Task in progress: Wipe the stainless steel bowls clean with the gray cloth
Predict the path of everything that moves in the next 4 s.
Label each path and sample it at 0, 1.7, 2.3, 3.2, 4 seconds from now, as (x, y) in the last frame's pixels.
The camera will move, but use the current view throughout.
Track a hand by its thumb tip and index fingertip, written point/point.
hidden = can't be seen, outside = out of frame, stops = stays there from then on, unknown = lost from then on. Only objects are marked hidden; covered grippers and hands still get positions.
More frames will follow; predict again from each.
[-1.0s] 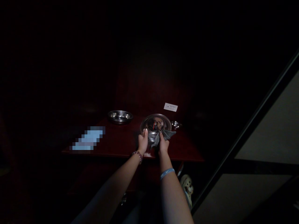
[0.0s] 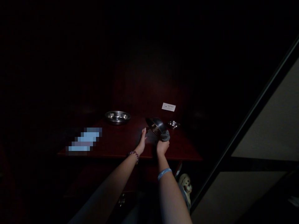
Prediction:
deep stainless steel bowl: (156, 128) hidden (152, 135) (148, 135) (152, 137)
gray cloth: (165, 136) (146, 135) (168, 133) (149, 130) (151, 132)
right hand: (161, 139)/(161, 136) (151, 143)/(152, 131) (166, 138)/(170, 132) (151, 137)/(155, 127) (144, 139)/(142, 131)

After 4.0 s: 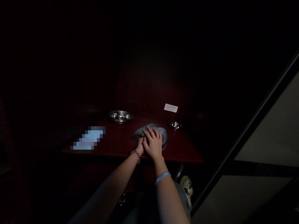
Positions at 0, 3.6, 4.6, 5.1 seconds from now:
gray cloth: (153, 133) (153, 132) (161, 124) (160, 128)
right hand: (145, 139)/(144, 131) (147, 135)/(147, 128) (162, 134)/(166, 124) (159, 132)/(164, 126)

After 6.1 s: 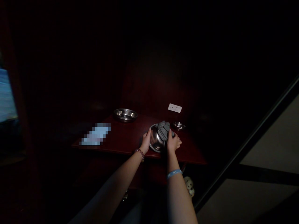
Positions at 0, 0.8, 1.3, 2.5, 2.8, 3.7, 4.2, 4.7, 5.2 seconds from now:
deep stainless steel bowl: (159, 137) (158, 138) (157, 137) (156, 137) (153, 137) (157, 137) (160, 140) (158, 138) (154, 134)
gray cloth: (164, 130) (160, 132) (159, 131) (157, 135) (154, 137) (158, 132) (166, 132) (168, 133) (163, 133)
left hand: (152, 128)/(154, 132) (150, 128)/(154, 131) (149, 129)/(153, 129) (148, 127)/(151, 130) (145, 128)/(149, 131) (151, 130)/(152, 132) (155, 130)/(158, 132) (149, 128)/(154, 130) (142, 129)/(148, 127)
right hand: (171, 131)/(173, 133) (166, 133)/(166, 131) (160, 132)/(164, 130) (172, 130)/(167, 133) (157, 136)/(156, 132) (151, 138)/(151, 130) (161, 131)/(163, 127) (170, 133)/(171, 129) (166, 133)/(166, 129)

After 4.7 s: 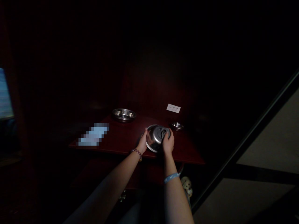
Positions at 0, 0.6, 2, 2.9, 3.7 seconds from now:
gray cloth: (166, 133) (161, 133) (156, 133) (157, 133) (167, 133)
left hand: (147, 128)/(152, 130) (141, 129)/(147, 128) (146, 129)/(150, 131) stops
right hand: (168, 133)/(170, 129) (164, 133)/(165, 129) (149, 136)/(151, 128) (152, 135)/(154, 128) (169, 135)/(170, 132)

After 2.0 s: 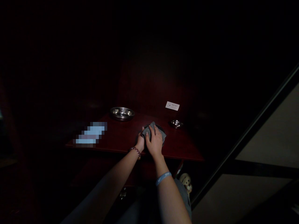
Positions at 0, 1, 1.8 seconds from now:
gray cloth: (154, 131) (156, 131) (166, 131)
right hand: (148, 134)/(150, 127) (151, 133)/(152, 126) (168, 133)/(169, 130)

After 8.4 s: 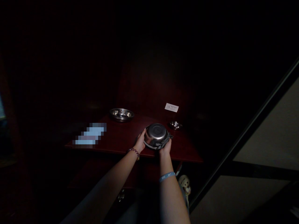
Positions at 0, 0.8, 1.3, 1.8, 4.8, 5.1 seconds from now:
deep stainless steel bowl: (156, 136) (161, 132) (159, 134) (161, 132) stops
left hand: (146, 129)/(149, 129) (150, 130)/(153, 131) (148, 129)/(151, 131) (150, 129)/(153, 129) (155, 132)/(158, 136) (153, 129)/(158, 131)
right hand: (168, 136)/(163, 133) (172, 137)/(166, 132) (171, 136)/(166, 131) (172, 137)/(166, 131) stops

